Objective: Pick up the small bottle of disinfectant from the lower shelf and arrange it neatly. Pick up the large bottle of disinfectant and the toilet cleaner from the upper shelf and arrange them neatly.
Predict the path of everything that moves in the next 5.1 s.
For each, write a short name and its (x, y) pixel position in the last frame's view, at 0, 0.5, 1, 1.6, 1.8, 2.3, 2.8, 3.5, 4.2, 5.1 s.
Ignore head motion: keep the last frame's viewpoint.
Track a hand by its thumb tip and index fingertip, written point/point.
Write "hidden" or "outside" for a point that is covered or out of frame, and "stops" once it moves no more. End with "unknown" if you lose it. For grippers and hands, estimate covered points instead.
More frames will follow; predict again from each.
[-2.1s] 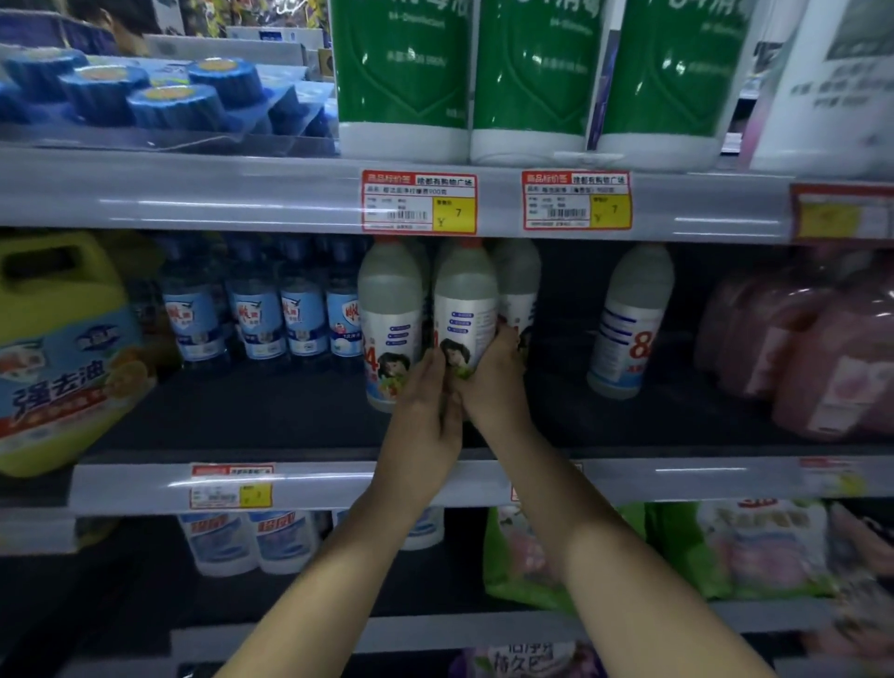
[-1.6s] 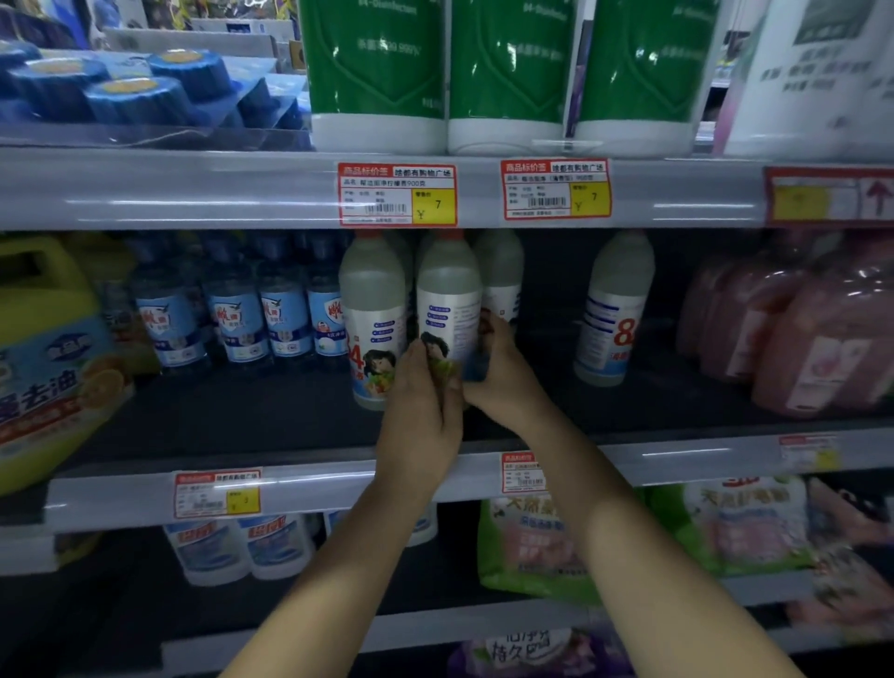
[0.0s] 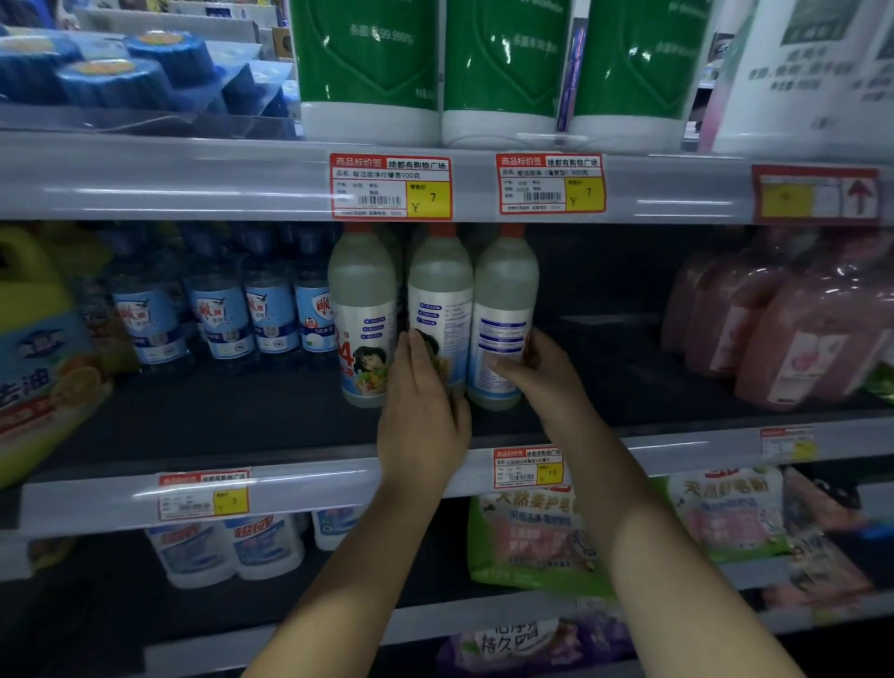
small clear disinfectant bottle with red cap: (440, 308) (496, 338) stops
small clear disinfectant bottle with red cap: (503, 319) (525, 326) stops
large green and white 84 disinfectant bottle: (640, 64) (640, 64) (640, 64) outside outside outside outside outside outside outside
white toilet cleaner bottle, green print: (775, 70) (775, 70) (775, 70) (775, 70) (775, 70) (775, 70) outside outside outside outside
left hand: (454, 387)/(410, 331) (523, 323)/(500, 241) outside outside outside outside (866, 29)/outside (672, 24)/outside (625, 41)/outside outside
right hand: (483, 360)/(494, 328) (542, 304)/(543, 308) outside outside outside outside outside outside (826, 18)/(821, 3) (767, 41)/(766, 24)

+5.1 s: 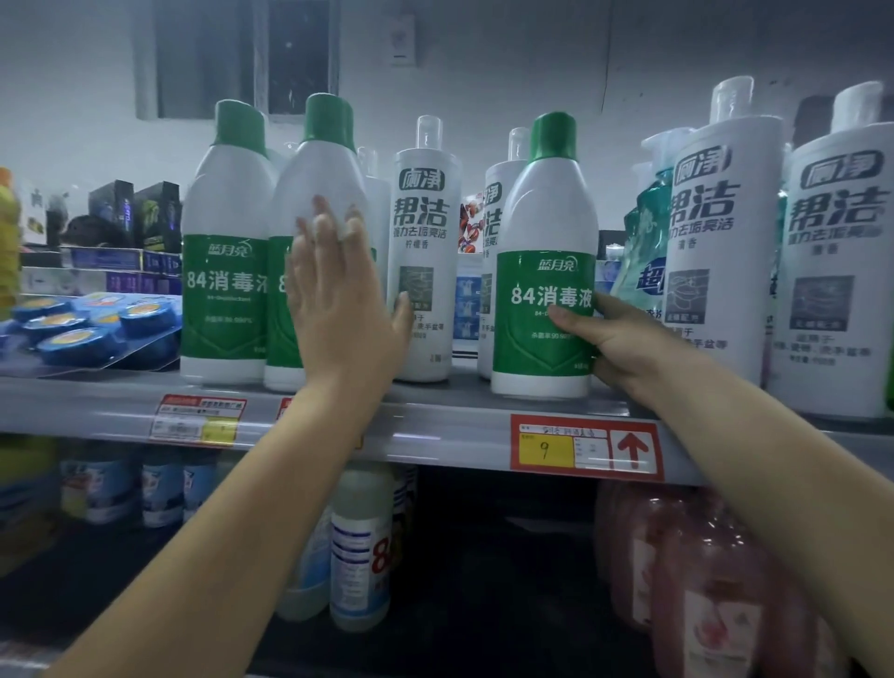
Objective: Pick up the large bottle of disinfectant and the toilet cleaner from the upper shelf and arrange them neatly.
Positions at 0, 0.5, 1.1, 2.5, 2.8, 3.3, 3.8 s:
large green and white 84 disinfectant bottle: (546, 263) (549, 254) (554, 258) (617, 266) stops
large green and white 84 disinfectant bottle: (321, 231) (324, 246) (364, 221) (503, 256) stops
white toilet cleaner bottle, blue print: (719, 249) (719, 249) (719, 249) (736, 252) (750, 240) (682, 92) (350, 146)
left hand: (402, 288)/(344, 201) (396, 316)/(266, 227) (437, 293)/(308, 192) (673, 308)/(686, 219) (703, 299)/(694, 220) (627, 222)/(600, 137) (393, 290)/(304, 181)
right hand: (540, 313)/(544, 300) (417, 279)/(441, 218) (495, 294)/(593, 177) (664, 297)/(731, 261) (690, 290)/(762, 259) (615, 188)/(673, 139) (305, 230)/(371, 191)

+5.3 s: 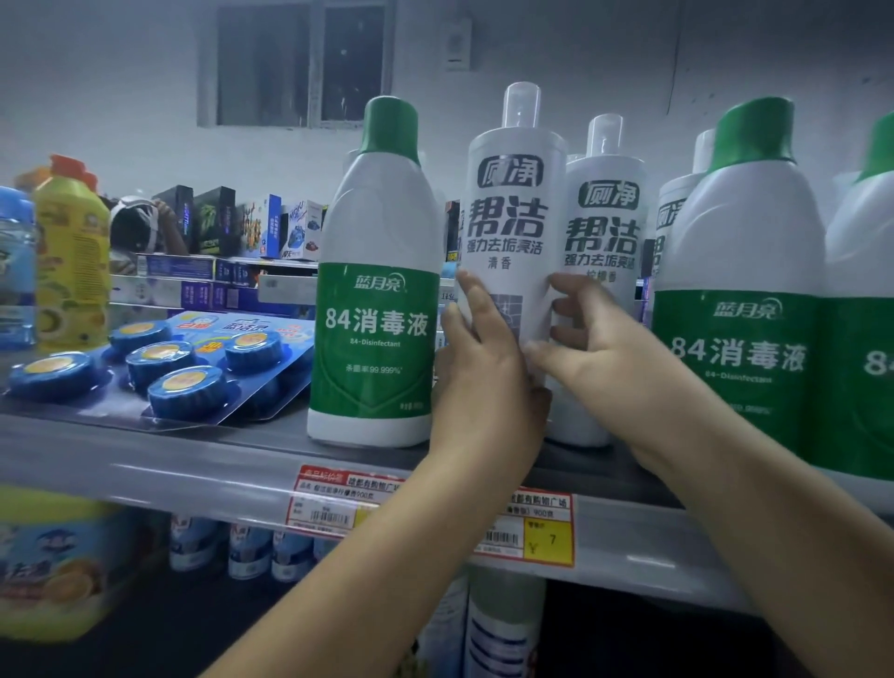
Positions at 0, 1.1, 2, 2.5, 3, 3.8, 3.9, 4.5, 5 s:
large green and white 84 disinfectant bottle: (377, 277) (377, 277) (377, 277) (377, 277) (379, 271) (731, 152) (856, 131) outside outside
white toilet cleaner bottle, blue print: (511, 273) (497, 277) (489, 282) (485, 270) (627, 301) stops
left hand: (543, 368)/(457, 258) (509, 419)/(480, 373) (506, 441)/(460, 357) (526, 419)/(521, 350) (421, 349)/(292, 260) (847, 255)/(631, 132) outside/(736, 124) outside outside
right hand: (519, 333)/(538, 266) (524, 413)/(521, 413) (517, 424)/(501, 384) (529, 406)/(511, 325) (413, 371)/(445, 301) (855, 296)/(830, 167) outside outside outside

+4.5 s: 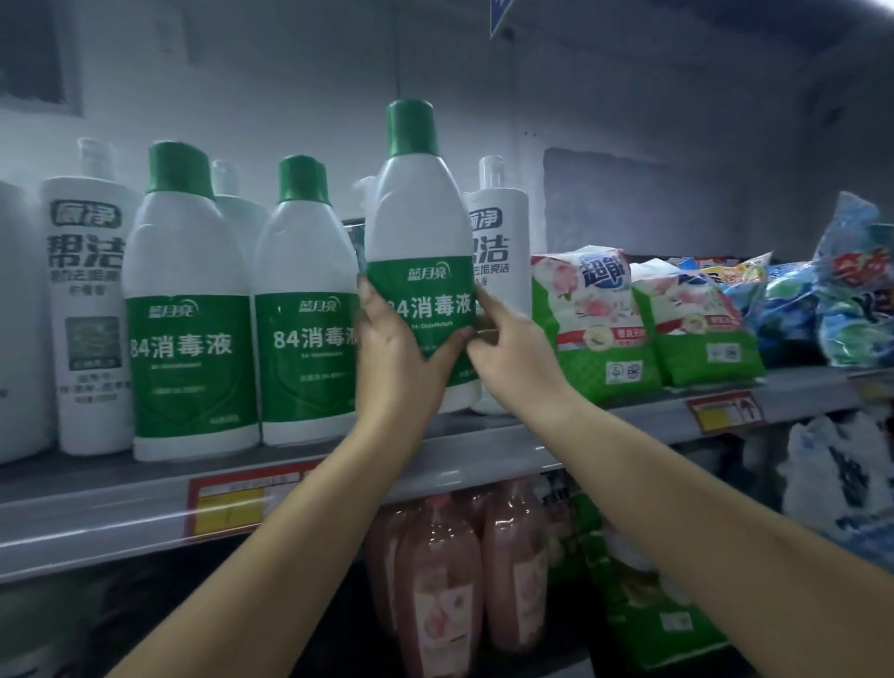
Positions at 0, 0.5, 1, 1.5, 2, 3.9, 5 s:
large green and white 84 disinfectant bottle: (190, 308) (190, 308) (190, 308) (190, 308) hidden (198, 303) (249, 299)
large green and white 84 disinfectant bottle: (420, 263) (419, 300) (421, 296) (388, 288) stops
white toilet cleaner bottle, blue print: (499, 266) (499, 266) (508, 270) (433, 200) (93, 192) outside outside
left hand: (466, 323)/(358, 267) (464, 351)/(375, 301) (466, 347)/(363, 290) (376, 329)/(367, 274) (139, 384)/outside (196, 377)/(148, 303) (261, 340)/(222, 321)
right hand: (466, 334)/(449, 278) (487, 330)/(515, 275) (472, 331)/(532, 280) (385, 300)/(444, 222) outside/(113, 246) (210, 320)/(227, 272) (206, 277)/(252, 202)

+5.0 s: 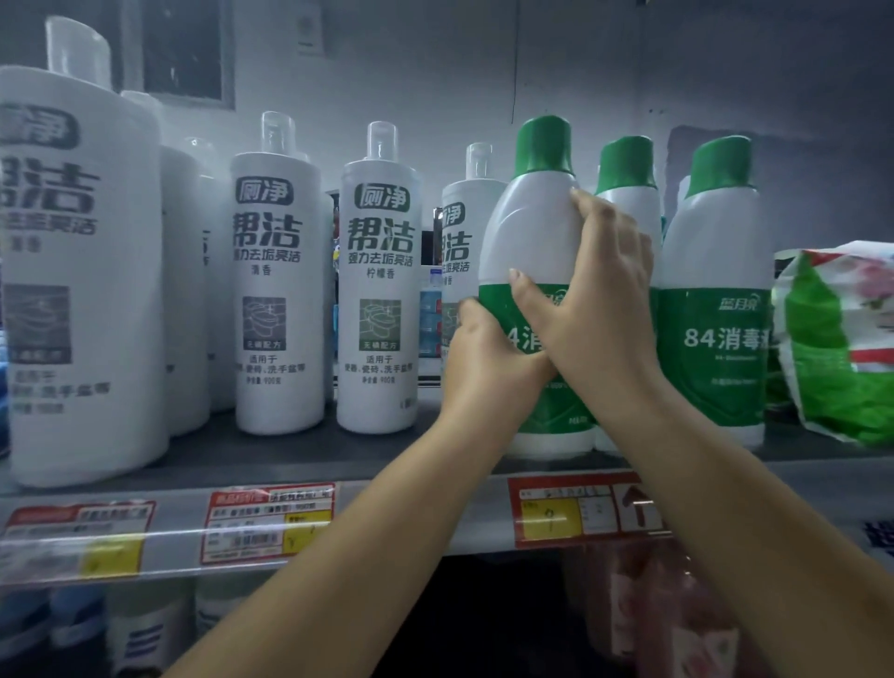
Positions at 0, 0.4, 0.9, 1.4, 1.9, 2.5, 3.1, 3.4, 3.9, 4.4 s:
white toilet cleaner bottle, green print: (464, 266) (464, 266) (468, 272) (467, 289) (470, 253) (471, 105) outside outside (283, 57) (256, 203)
left hand: (563, 336)/(513, 313) (572, 340)/(511, 306) (457, 253)/(446, 251) (395, 328)/(423, 319) (460, 193)/(469, 204) (523, 55)/(455, 43) outside outside outside (341, 129)/(252, 100)
right hand: (515, 266)/(573, 186) (495, 249)/(562, 152) (484, 210)/(562, 82) (500, 191)/(582, 91) (506, 180)/(564, 77) (453, 121)/(496, 97) outside outside (237, 52)/(300, 2) (212, 189)/(250, 162)

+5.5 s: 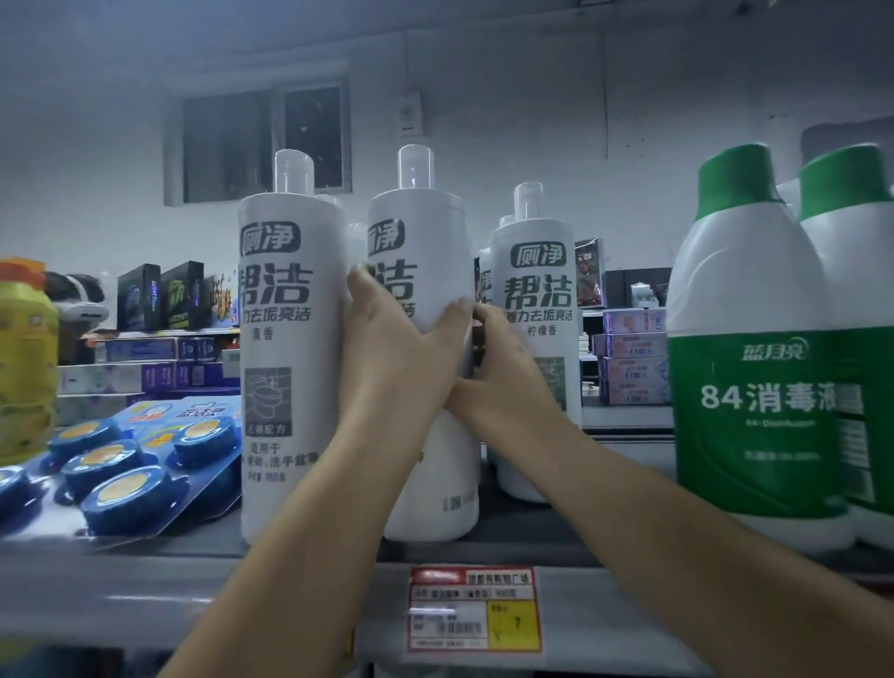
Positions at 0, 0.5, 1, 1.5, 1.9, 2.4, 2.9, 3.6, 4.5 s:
large green and white 84 disinfectant bottle: (754, 352) (754, 352) (754, 352) (730, 348) (669, 344) (635, 340) (651, 345) (640, 344) (636, 344)
white toilet cleaner bottle, green print: (423, 352) (415, 354) (422, 346) (455, 353) stops
left hand: (464, 286)/(380, 252) (448, 321)/(352, 255) (474, 336)/(390, 248) (805, 382)/(724, 334) (716, 391)/(669, 350) (712, 389)/(622, 358) (722, 413)/(740, 389) (676, 459)/(669, 419) (648, 437)/(656, 428)
right hand: (405, 366)/(441, 301) (428, 361)/(436, 321) (460, 352)/(455, 314) (779, 424)/(784, 346) (792, 453)/(717, 392) (674, 479)/(679, 371) (653, 486)/(675, 372) (653, 488)/(690, 387) (676, 496)/(695, 400)

